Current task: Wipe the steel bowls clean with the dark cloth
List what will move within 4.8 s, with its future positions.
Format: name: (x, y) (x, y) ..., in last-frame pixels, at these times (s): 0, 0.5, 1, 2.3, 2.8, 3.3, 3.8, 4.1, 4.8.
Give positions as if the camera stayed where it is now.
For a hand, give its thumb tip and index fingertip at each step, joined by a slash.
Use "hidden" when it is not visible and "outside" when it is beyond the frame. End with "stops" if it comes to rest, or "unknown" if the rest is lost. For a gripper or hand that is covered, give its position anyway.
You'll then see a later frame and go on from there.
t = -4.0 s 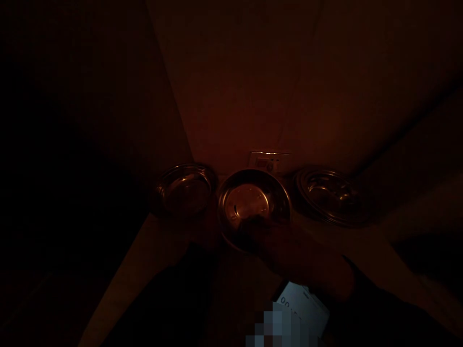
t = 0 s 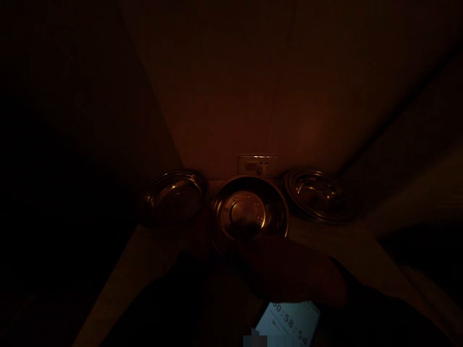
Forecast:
steel bowl: hidden hidden (246, 218) (246, 213) (253, 217) (252, 220) (256, 223) (254, 224) (248, 228)
dark cloth: (237, 251) (253, 211) (243, 230) (235, 237) (225, 230) (253, 219) (239, 203) (259, 209) (284, 227)
right hand: (249, 269)/(243, 263) (260, 209)/(256, 196) (254, 237)/(238, 221) (246, 239)/(240, 234) (226, 234)/(218, 224) (260, 218)/(253, 213) (242, 212)/(233, 203) (261, 207)/(255, 196) (284, 216)/(275, 208)

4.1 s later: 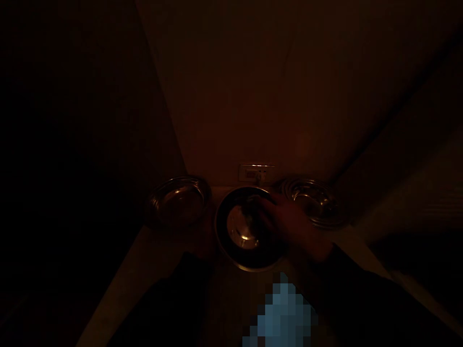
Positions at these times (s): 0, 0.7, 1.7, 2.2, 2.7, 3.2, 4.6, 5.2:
steel bowl: (252, 227) (247, 231) (249, 234) (249, 236) (251, 236) (252, 236) (255, 238) (254, 234)
dark cloth: (258, 213) (280, 229) (285, 220) (268, 231) (252, 236) (253, 233) (250, 241) (256, 234)
right hand: (259, 210)/(253, 201) (280, 218)/(272, 212) (290, 210)/(288, 199) (272, 221)/(265, 203) (256, 233)/(243, 220) (253, 229)/(242, 215) (249, 243)/(237, 234) (262, 230)/(246, 215)

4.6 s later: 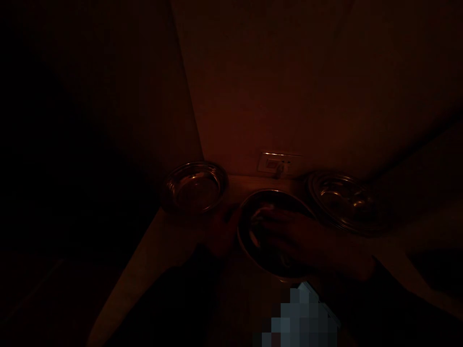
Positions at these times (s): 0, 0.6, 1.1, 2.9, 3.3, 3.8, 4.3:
steel bowl: (276, 234) (275, 230) (279, 233) (273, 225) (280, 230) (273, 235) (276, 224)
dark cloth: (271, 236) (276, 229) hidden (242, 232) (249, 248) (259, 264) (249, 238)
left hand: (242, 207)/(245, 206) (239, 205)/(245, 204) (236, 207)/(244, 206) (233, 215)/(237, 204) (241, 209)/(245, 206) (239, 205)/(244, 201) (239, 209)/(242, 201)
right hand: (269, 239)/(255, 227) (283, 226)/(265, 208) unknown

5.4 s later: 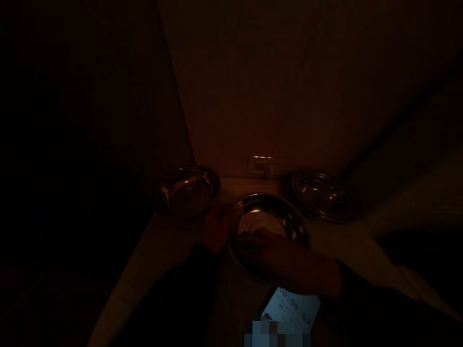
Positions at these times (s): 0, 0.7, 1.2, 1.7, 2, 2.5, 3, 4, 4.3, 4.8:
steel bowl: (268, 234) (263, 229) (263, 234) (266, 230) (264, 220) (257, 224) (262, 234) stops
dark cloth: (246, 248) (239, 233) (239, 255) (255, 252) (246, 237) (271, 236) (266, 242) (255, 256) (281, 227) (251, 215)
left hand: (231, 205)/(237, 208) (226, 204)/(233, 211) (227, 204)/(234, 210) (225, 201)/(234, 210) (230, 205)/(235, 202) (223, 203)/(230, 197) (229, 206)/(236, 202) (229, 206)/(236, 202) (235, 206)/(240, 201) (235, 207)/(241, 202)
right hand: (253, 263)/(234, 258) (232, 235)/(221, 224) (251, 278)/(230, 256) (273, 273)/(244, 257) (257, 255)/(235, 235) (288, 259)/(265, 242) unknown

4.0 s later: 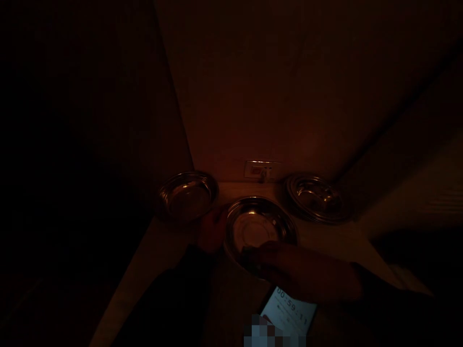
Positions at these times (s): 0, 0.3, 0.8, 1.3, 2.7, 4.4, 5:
steel bowl: (260, 234) (262, 234) (258, 234) (263, 236) (281, 231) stops
dark cloth: (252, 257) (278, 229) (248, 218) (250, 249) (377, 272) (389, 267) (413, 279)
left hand: (228, 209)/(234, 205) (233, 209)/(238, 204) (233, 210)/(238, 206) (231, 209)/(237, 206) (333, 228)/(343, 234) (358, 256)/(345, 231) (410, 260)/(408, 250)
right hand: (264, 271)/(245, 268) (287, 228)/(270, 228) (253, 223)/(245, 223) (251, 254)/(239, 253) (439, 222)/(377, 227) (428, 237)/(389, 209) (427, 274)/(390, 217)

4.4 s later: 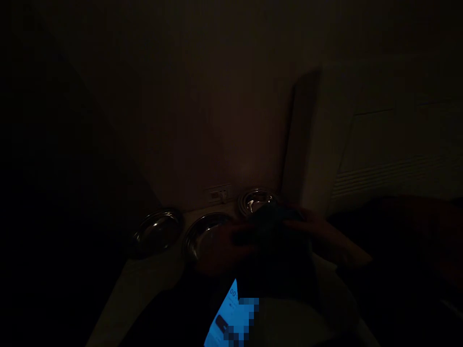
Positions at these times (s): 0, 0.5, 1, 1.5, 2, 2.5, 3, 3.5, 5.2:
steel bowl: (208, 241) (208, 241) (212, 238) (208, 238) (203, 235) (201, 223) (199, 200) (197, 198) hidden
dark cloth: (273, 246) (279, 249) (277, 244) (279, 249) (267, 243) (246, 226) (217, 202) (209, 201) (206, 199)
left hand: (255, 244)/(254, 229) (270, 237)/(277, 231) (234, 252)/(237, 243) (233, 252)/(237, 248) (210, 226)/(216, 224) (193, 214)/(197, 216) (194, 196)/(200, 195) (192, 196)/(196, 193) unknown
right hand: (282, 220)/(276, 206) (284, 243)/(274, 212) (274, 219)/(271, 214) (270, 223)/(266, 221) (264, 220)/(258, 219) (247, 205)/(242, 202) (215, 189)/(212, 183) (211, 202)/(202, 188) (202, 208)/(195, 195)

